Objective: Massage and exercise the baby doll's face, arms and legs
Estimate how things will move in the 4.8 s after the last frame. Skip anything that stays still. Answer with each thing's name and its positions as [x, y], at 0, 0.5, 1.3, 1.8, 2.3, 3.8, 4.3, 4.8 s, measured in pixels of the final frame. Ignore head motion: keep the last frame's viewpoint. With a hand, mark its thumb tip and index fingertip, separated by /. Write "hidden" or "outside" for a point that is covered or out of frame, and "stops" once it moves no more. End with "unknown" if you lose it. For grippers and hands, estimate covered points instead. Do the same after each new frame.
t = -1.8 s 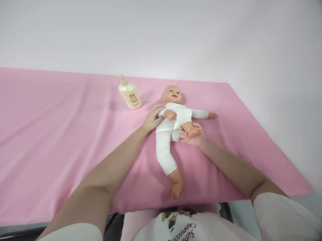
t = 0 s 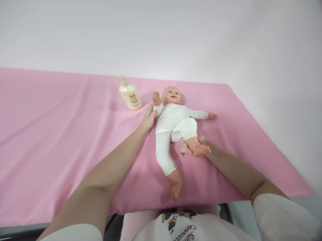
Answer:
left hand: [157, 110]/[159, 106] [164, 115]/[165, 109] [164, 113]/[164, 108] [162, 110]/[162, 105] [156, 106]/[157, 106] [154, 105]/[156, 107] [153, 105]/[155, 107] [162, 113]/[165, 110]
right hand: [201, 138]/[186, 146] [189, 124]/[181, 132] [191, 125]/[181, 131] [194, 137]/[180, 141] [195, 147]/[178, 149] [197, 164]/[182, 165] [199, 151]/[182, 156] [190, 121]/[181, 128]

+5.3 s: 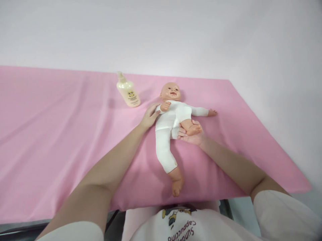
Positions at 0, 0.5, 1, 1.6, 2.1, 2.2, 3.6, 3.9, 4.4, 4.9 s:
left hand: [161, 109]/[163, 105] [156, 104]/[156, 102] [158, 106]/[155, 101] [161, 110]/[160, 103] [161, 115]/[164, 106] [160, 115]/[164, 105] [152, 104]/[147, 100] [153, 104]/[150, 100] [162, 110]/[166, 106] [161, 108]/[163, 102]
right hand: [188, 117]/[180, 125] [188, 149]/[174, 151] [189, 157]/[174, 156] [202, 131]/[187, 138] [190, 120]/[181, 126] [191, 121]/[181, 127] [194, 159]/[177, 158] [198, 149]/[180, 152] [193, 121]/[182, 126] [191, 124]/[180, 129]

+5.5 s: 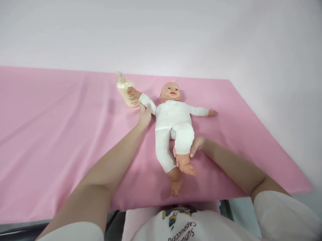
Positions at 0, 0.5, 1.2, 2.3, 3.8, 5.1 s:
left hand: [150, 102]/[147, 98] [150, 103]/[147, 97] [160, 110]/[165, 105] [150, 104]/[149, 99] [160, 111]/[165, 105] [155, 106]/[152, 100]
right hand: [192, 159]/[176, 158] [195, 156]/[177, 157] [191, 121]/[181, 127] [190, 155]/[174, 156] [190, 121]/[179, 126] [194, 146]/[177, 148]

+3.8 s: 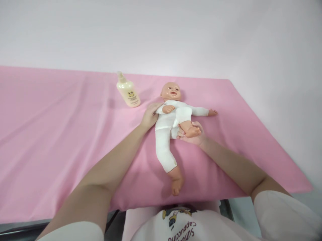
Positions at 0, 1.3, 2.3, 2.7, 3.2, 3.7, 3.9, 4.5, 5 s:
left hand: [160, 111]/[165, 104] [155, 106]/[152, 99] [160, 110]/[163, 103] [157, 105]/[154, 100] [153, 103]/[150, 97] [153, 103]/[153, 100] [156, 105]/[156, 101] [164, 113]/[164, 105] [162, 110]/[162, 104]
right hand: [190, 121]/[179, 126] [195, 146]/[178, 148] [189, 120]/[179, 127] [191, 131]/[179, 135] [188, 151]/[176, 153] [190, 142]/[177, 146] [192, 135]/[178, 140] [188, 118]/[179, 128] [190, 123]/[179, 130]

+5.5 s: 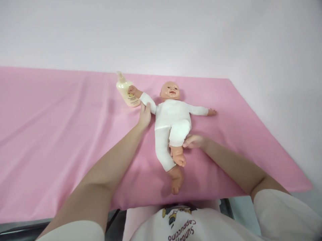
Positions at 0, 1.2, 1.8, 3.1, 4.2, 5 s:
left hand: [148, 102]/[149, 99] [162, 110]/[164, 105] [161, 109]/[163, 103] [159, 108]/[160, 102] [160, 107]/[160, 101] [155, 105]/[151, 99]
right hand: [182, 148]/[174, 148] [190, 122]/[179, 130] [189, 121]/[179, 131] [185, 131]/[175, 138] [185, 134]/[177, 139] [197, 162]/[176, 156]

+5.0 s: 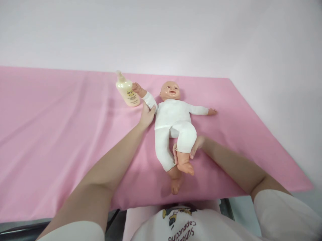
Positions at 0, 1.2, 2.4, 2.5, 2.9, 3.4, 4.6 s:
left hand: [155, 105]/[151, 98] [159, 110]/[164, 104] [152, 103]/[150, 99] [153, 103]/[152, 99] [159, 107]/[158, 102] [159, 111]/[164, 104] [158, 109]/[156, 103]
right hand: [197, 162]/[176, 156] [189, 122]/[179, 128] [192, 156]/[174, 154] [193, 154]/[176, 153] [196, 140]/[180, 145] [187, 120]/[179, 128] [185, 161]/[170, 157]

